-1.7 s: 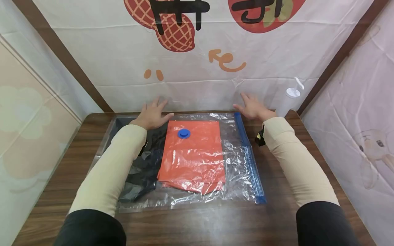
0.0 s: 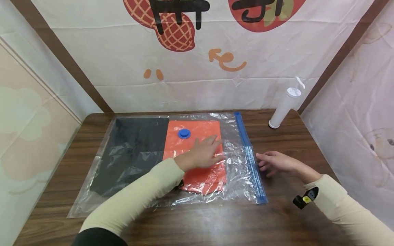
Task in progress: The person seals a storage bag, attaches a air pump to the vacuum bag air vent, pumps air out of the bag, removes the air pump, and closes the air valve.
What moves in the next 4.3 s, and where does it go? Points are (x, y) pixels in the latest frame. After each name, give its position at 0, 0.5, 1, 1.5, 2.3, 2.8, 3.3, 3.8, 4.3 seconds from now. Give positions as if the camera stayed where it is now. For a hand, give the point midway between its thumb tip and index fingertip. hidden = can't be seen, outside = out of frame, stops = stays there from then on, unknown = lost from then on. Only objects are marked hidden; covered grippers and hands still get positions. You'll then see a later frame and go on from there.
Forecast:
right hand: (251, 157) (247, 158) (243, 168) (241, 166) (222, 148) (216, 142) (211, 135) (207, 140) (202, 139)

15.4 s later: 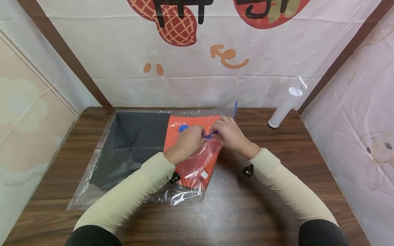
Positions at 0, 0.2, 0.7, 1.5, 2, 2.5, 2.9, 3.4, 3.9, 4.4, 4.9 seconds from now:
left hand: (198, 139) (198, 138) (197, 137) (196, 134) (197, 136) (200, 133) (201, 134) (203, 133) (204, 134) (205, 132) (208, 133)
right hand: (204, 134) (205, 134) (206, 133) (206, 131) (209, 131) (210, 130) (209, 130) (209, 130) (212, 131) (211, 130) (215, 128)

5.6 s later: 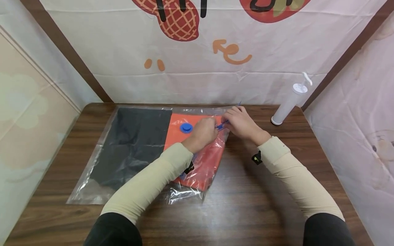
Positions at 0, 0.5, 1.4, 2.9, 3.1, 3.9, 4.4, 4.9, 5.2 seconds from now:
right hand: (215, 124) (215, 124) (217, 122) (225, 116) (224, 116) (221, 120) stops

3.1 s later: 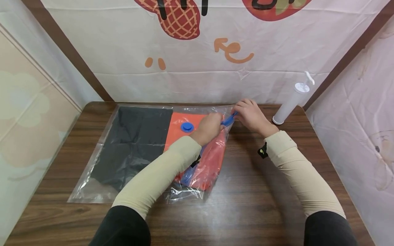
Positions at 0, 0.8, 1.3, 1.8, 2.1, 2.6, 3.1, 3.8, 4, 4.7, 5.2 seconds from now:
right hand: (225, 116) (222, 119) (220, 120) (220, 121) (219, 121) (218, 122) (218, 122) (217, 122) (217, 121) (222, 119) (219, 122)

